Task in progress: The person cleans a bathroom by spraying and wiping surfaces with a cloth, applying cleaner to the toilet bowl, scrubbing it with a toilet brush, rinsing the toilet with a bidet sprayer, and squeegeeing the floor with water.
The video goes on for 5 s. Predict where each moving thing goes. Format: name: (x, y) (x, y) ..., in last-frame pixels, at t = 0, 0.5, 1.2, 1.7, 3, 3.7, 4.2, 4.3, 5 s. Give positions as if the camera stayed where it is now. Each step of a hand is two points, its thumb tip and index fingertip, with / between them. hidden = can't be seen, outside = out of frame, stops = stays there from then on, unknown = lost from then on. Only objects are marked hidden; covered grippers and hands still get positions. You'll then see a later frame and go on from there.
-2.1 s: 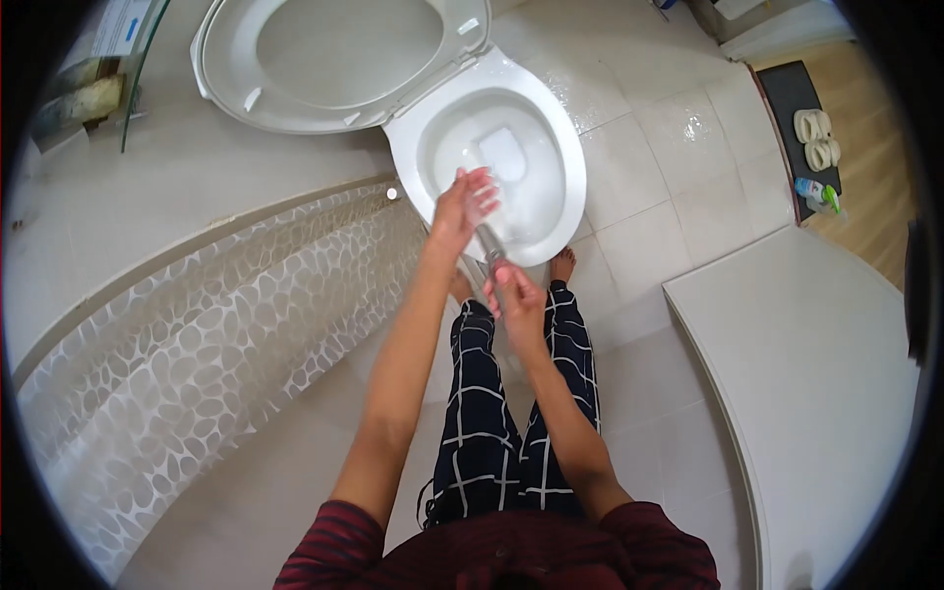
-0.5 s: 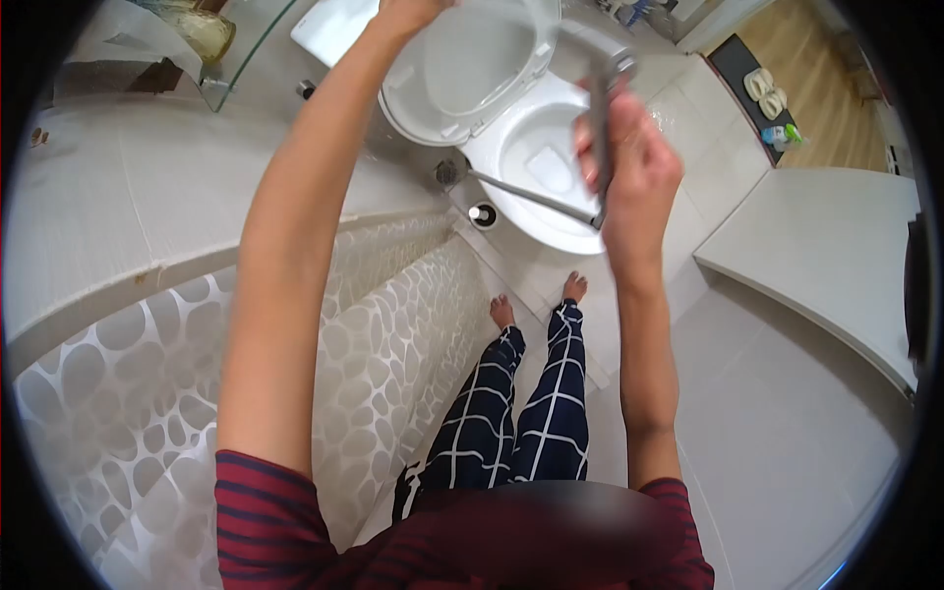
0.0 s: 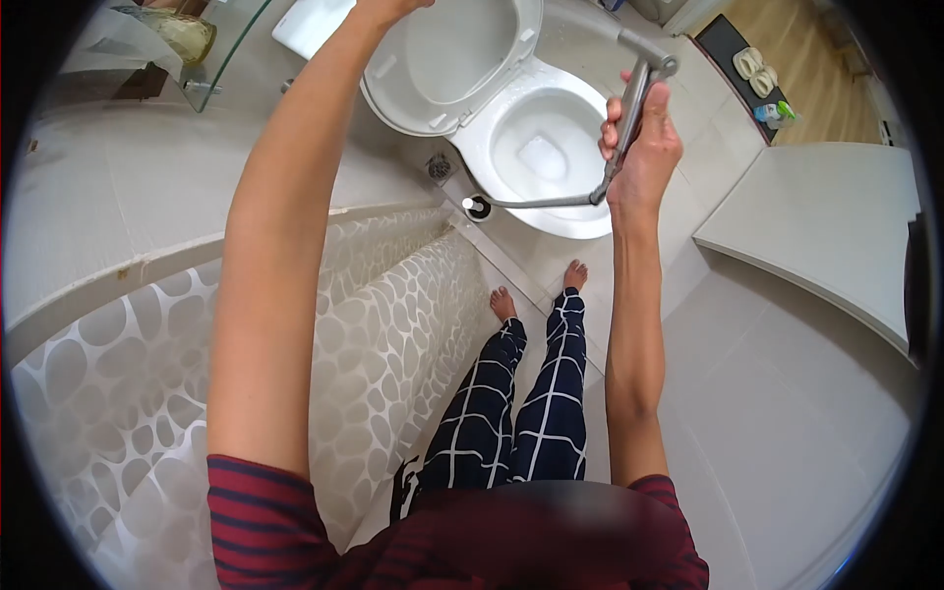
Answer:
chrome bidet sprayer: (637, 96) (494, 184) (593, 182) (626, 256) (494, 227) (483, 247) (597, 179) (569, 187) (586, 329)
white toilet seat: (450, 52) (448, 52) (451, 57) (552, 119) (482, 88) (470, 89) (463, 89) (468, 85) (563, 152)
white toilet lid: (448, 41) (442, 48) (452, 54) (410, 70) stops
left hand: outside outside (426, 2)/outside (627, 173)/(611, 109) (509, 58)/(504, 63) (477, 26)/(484, 36) (470, 28)/(476, 38) (475, 27)/(480, 42) (611, 238)/(607, 200)
right hand: (661, 88)/(616, 81) (514, 197)/(504, 184) (600, 192)/(577, 187) (640, 272)/(625, 259) (517, 246)/(522, 231) (501, 264)/(496, 240) (588, 195)/(575, 187) (584, 200)/(573, 192) (593, 339)/(579, 331)

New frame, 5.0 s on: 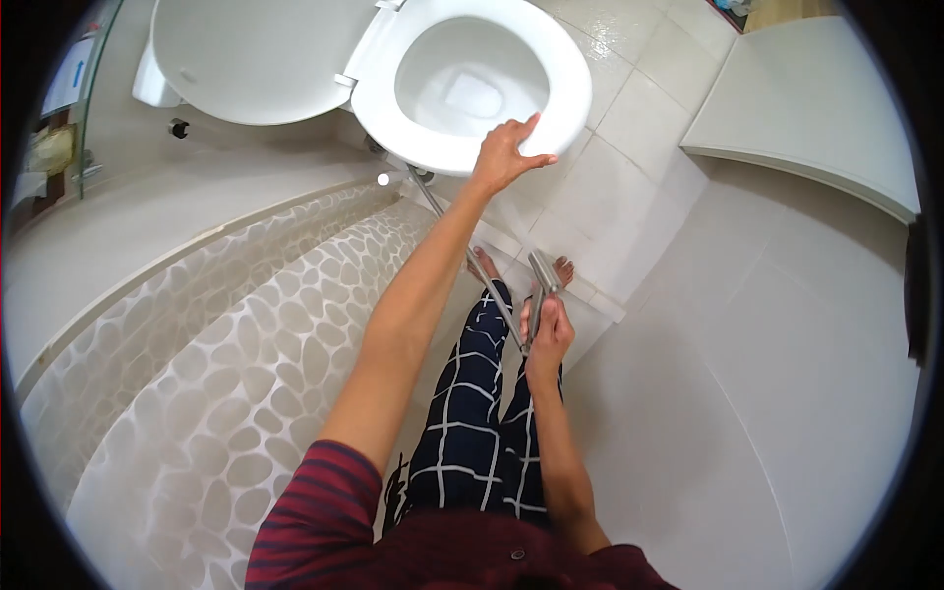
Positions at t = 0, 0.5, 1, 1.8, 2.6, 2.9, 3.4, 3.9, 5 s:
chrome bidet sprayer: (541, 286) (436, 194) (339, 327) (212, 73) (211, 98) (209, 124) (192, 95) (120, 61) (513, 151)
white toilet lid: (258, 52) (258, 52) (277, 11) (372, 69) (377, 77) (379, 71) (381, 76) (377, 77) (261, 42)
left hand: (552, 158)/(535, 113) (405, 111)/(411, 101) (264, 75)/(228, 68) (389, 164)/(341, 108) (387, 161)/(362, 111) (388, 151)/(370, 111) (413, 167)/(370, 112) (400, 170)/(360, 109) (455, 233)/(466, 228)
right hand: (552, 298)/(535, 289) (449, 213)/(436, 210) (335, 356)/(358, 286) (195, 87)/(239, 96) (193, 103)/(234, 105) (191, 125)/(232, 115) (169, 87)/(204, 87) (92, 51)/(134, 47) (531, 167)/(505, 157)

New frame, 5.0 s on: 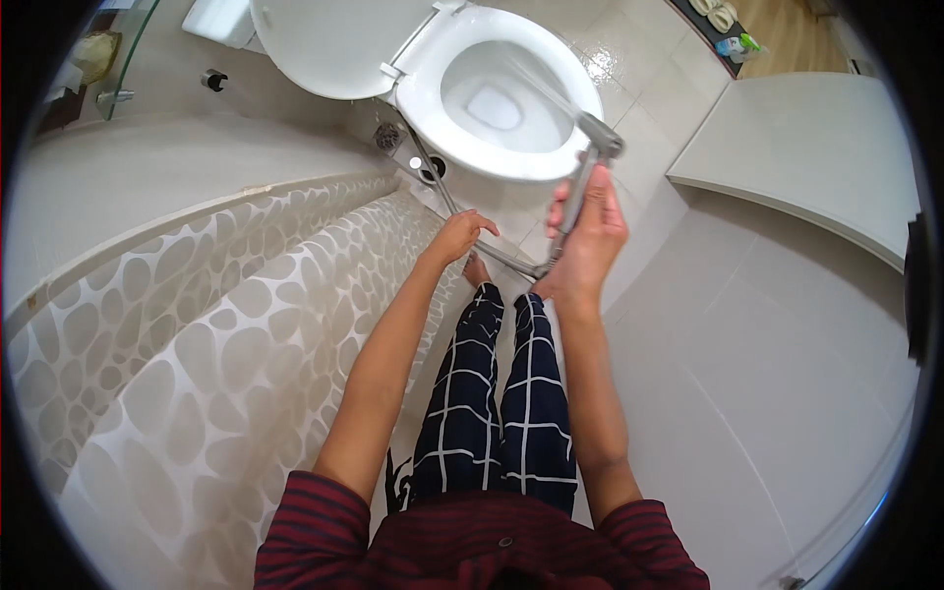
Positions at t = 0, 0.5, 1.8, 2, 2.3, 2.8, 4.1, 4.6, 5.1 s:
chrome bidet sprayer: (590, 165) (614, 194) (670, 317) (675, 320) (677, 315) (678, 304) (685, 254) (692, 167) (697, 52)
left hand: (480, 228)/(489, 226) (408, 181)/(398, 193) (576, 287)/(587, 268) (541, 318)/(549, 293) (497, 359)/(496, 355) (498, 410)/(491, 405) (631, 235)/(626, 241) (513, 44)/(476, 73) (589, 50)/(585, 58)
right hand: (606, 179)/(579, 168) (639, 197)/(611, 184) (696, 322)/(680, 314) (697, 325)/(682, 318) (696, 317)/(683, 312) (697, 307)/(684, 302) (695, 259)/(680, 252) (705, 174)/(688, 163) (707, 62)/(688, 56)

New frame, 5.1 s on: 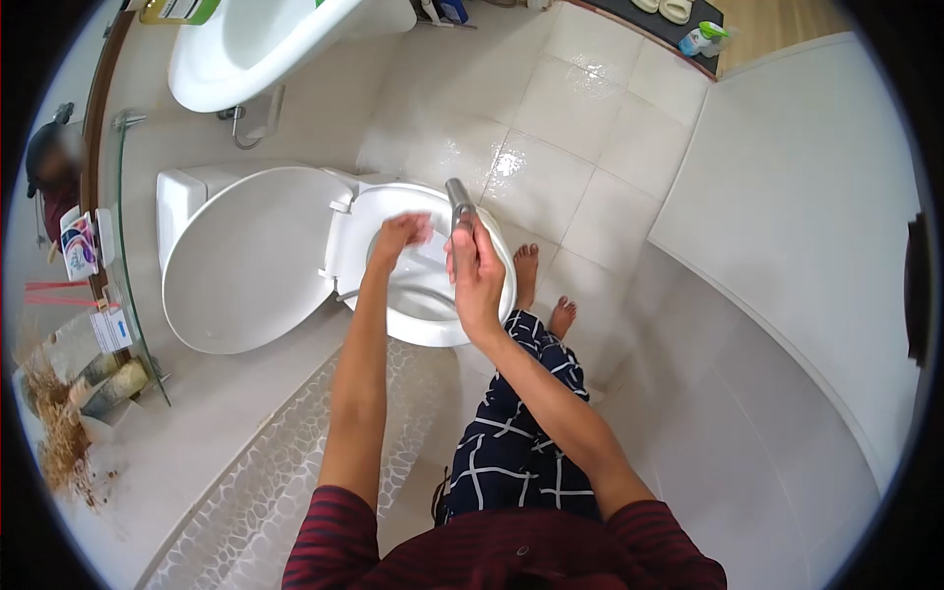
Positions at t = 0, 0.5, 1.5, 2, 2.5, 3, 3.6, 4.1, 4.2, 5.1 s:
chrome bidet sprayer: (462, 214) (464, 210) (439, 219) (457, 236) (447, 216) (538, 190) (514, 98) (496, 88) (489, 89) (432, 99)
white bathroom door: (797, 221) (797, 221) (821, 267) (810, 118) (725, 31) (759, 44) (759, 54) stops
left hand: (419, 215)/(425, 219) (414, 95)/(411, 91) (449, 232)/(442, 253) (466, 246)/(449, 267) (452, 227)/(438, 253) (543, 191)/(527, 205) (523, 105)/(500, 114) (503, 93)/(478, 106) (498, 96)/(473, 110) (437, 99)/(419, 114)
right hand: (467, 233)/(462, 218) (461, 229)/(464, 204) (767, 357)/(794, 353) unknown

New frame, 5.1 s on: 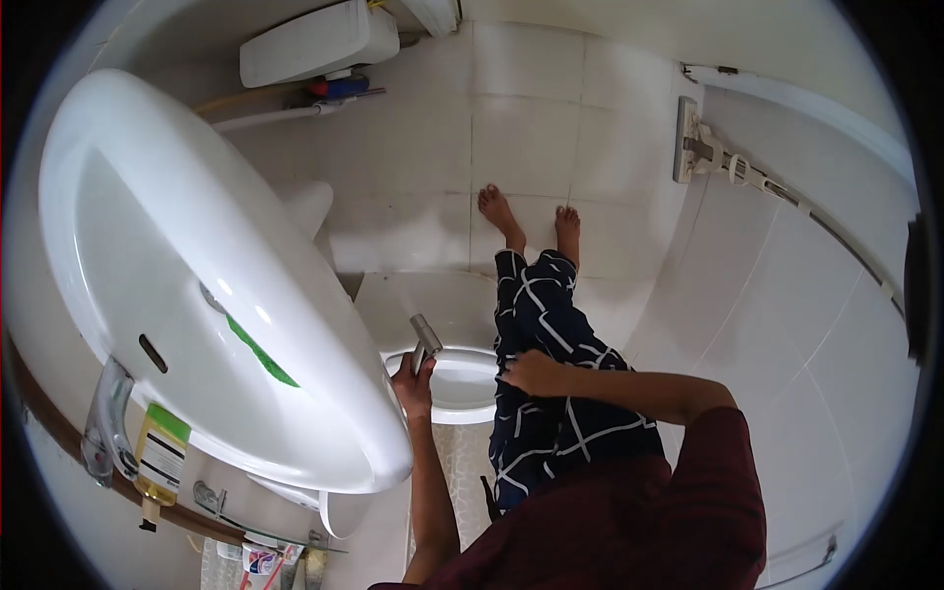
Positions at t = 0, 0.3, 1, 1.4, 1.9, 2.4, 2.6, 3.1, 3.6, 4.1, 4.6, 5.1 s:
chrome bidet sprayer: (423, 345) (422, 343) (433, 346) (457, 350) (485, 350) (484, 349) (482, 355) (463, 348) (419, 332) (409, 344) (424, 341) (412, 338)
white long-handled floor squeegee: (280, 115) (280, 115) (289, 131) (520, 201) (539, 256) (610, 211) (458, 240) (551, 224) (651, 210) (427, 234) (400, 211) (375, 190)
left hand: (432, 356)/(421, 363) (433, 353)/(421, 360) (443, 356)/(431, 363) (466, 361)/(453, 367) (492, 360)/(478, 367) (491, 359)/(480, 362) (485, 362)/(473, 370) (468, 361)/(465, 362) (421, 345)/(427, 348) (408, 356)/(415, 360) (426, 354)/(429, 357) (411, 349)/(421, 352)
right hand: (519, 393)/(515, 380) (406, 245)/(404, 238) (299, 137)/(281, 127) (575, 195)/(543, 191) (621, 301)/(616, 298) (684, 241)/(667, 224) (547, 243)/(522, 233) (614, 226)/(594, 210) (697, 263)/(687, 245) (516, 251)/(490, 237) (505, 227)/(489, 213) (466, 225)/(447, 208)

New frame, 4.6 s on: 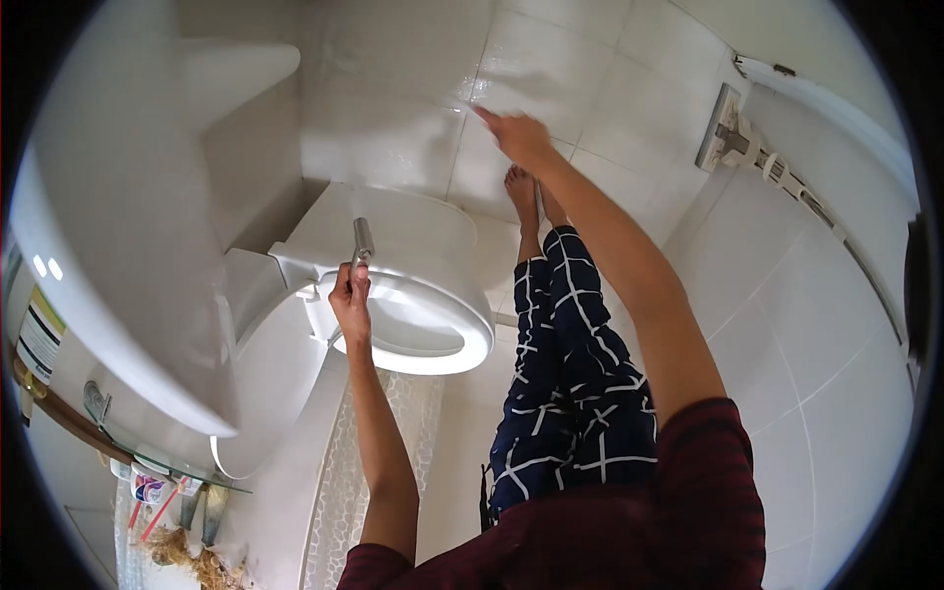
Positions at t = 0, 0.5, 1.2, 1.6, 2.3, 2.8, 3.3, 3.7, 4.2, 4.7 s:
chrome bidet sprayer: (361, 251) (348, 243) (342, 263) (341, 292) (328, 348) (346, 356) (306, 385) (329, 381) (376, 365) (415, 355)
white long-handled floor squeegee: (379, 103) (357, 79) (480, 125) (479, 73) (595, 126) (611, 152) (638, 161) (705, 143) (702, 182) (645, 278)
left hand: (359, 267)/(365, 274) (342, 257)/(356, 266) (338, 284)/(353, 286) (334, 313)/(354, 308) (321, 385)/(358, 354) (335, 389)/(371, 364) (302, 406)/(342, 381) (322, 408)/(357, 381) (359, 395)/(392, 375) (398, 381)/(417, 370)
right hand: (499, 135)/(483, 116) (451, 120)/(433, 96) (551, 200)/(540, 173) (547, 166)/(543, 140) (614, 222)/(622, 201) (621, 251)/(631, 232) (643, 251)/(652, 234) (707, 220)/(701, 210) (706, 246)/(699, 237) (654, 350)/(660, 336)

